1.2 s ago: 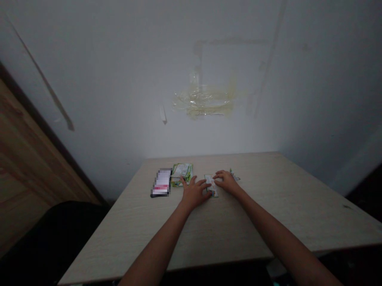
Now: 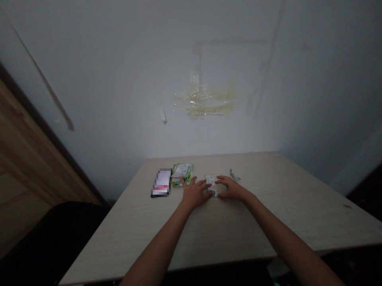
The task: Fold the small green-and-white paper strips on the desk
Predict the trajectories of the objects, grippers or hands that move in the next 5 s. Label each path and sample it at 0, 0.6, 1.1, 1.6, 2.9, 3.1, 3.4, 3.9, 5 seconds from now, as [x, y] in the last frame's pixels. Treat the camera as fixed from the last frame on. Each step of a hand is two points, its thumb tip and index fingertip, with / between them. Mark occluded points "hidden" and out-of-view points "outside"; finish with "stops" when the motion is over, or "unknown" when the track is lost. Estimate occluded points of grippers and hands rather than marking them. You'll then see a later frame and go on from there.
right hand: [220, 197]/[215, 183] [220, 191]/[218, 191] [219, 188]/[217, 188] [217, 182]/[216, 182] [215, 177]/[214, 175] [215, 178]/[214, 176] [215, 179]/[214, 177] [216, 184]/[214, 179] [219, 197]/[216, 185]

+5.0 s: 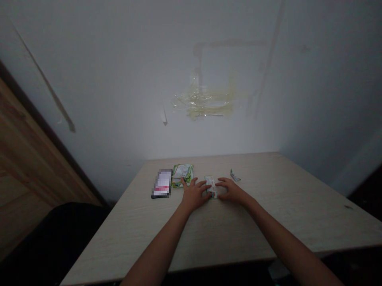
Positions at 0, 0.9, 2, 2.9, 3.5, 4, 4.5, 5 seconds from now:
right hand: [219, 198]/[216, 186] [217, 194]/[213, 191] [214, 191]/[214, 193] [214, 189]/[215, 191] [220, 186]/[216, 176] [219, 189]/[215, 186] [219, 190]/[213, 185] [216, 195]/[214, 184]

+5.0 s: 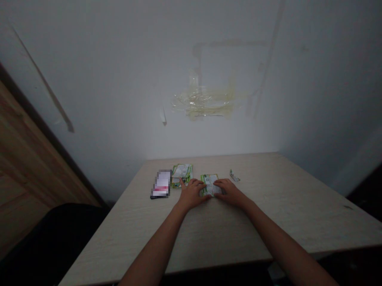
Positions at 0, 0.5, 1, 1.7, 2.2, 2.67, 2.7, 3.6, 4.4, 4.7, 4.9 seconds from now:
left hand: [210, 197]/[208, 186] [209, 192]/[206, 186] [208, 190]/[206, 186] [204, 188]/[201, 188] [204, 188]/[202, 183] [207, 190]/[209, 187] stops
right hand: [216, 195]/[213, 184] [222, 192]/[216, 184] [219, 187]/[217, 184] [219, 185]/[216, 178] [220, 187]/[217, 175] [217, 190]/[212, 188] [217, 190]/[212, 188] [216, 192]/[214, 193] [213, 185]/[214, 186] stops

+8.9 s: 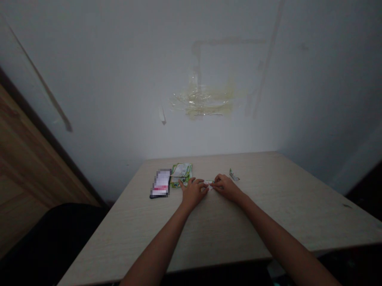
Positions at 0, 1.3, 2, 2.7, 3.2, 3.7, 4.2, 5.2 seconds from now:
right hand: [213, 187]/[210, 186] [214, 187]/[210, 185] [215, 187]/[211, 186] [215, 186]/[212, 186] [217, 187]/[213, 186] [219, 189]/[216, 187] [219, 188]/[217, 186] [223, 181]/[221, 180]

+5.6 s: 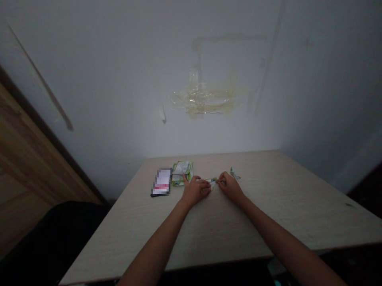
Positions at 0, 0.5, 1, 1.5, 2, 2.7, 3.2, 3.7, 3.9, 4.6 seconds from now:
right hand: [220, 182]/[220, 180] [219, 188]/[217, 186] [217, 190]/[215, 189] [217, 189]/[217, 186] [217, 190]/[216, 188] [221, 182]/[220, 180] [221, 180]/[221, 180] [221, 181]/[220, 180] [220, 182]/[219, 181] [218, 188]/[216, 187]

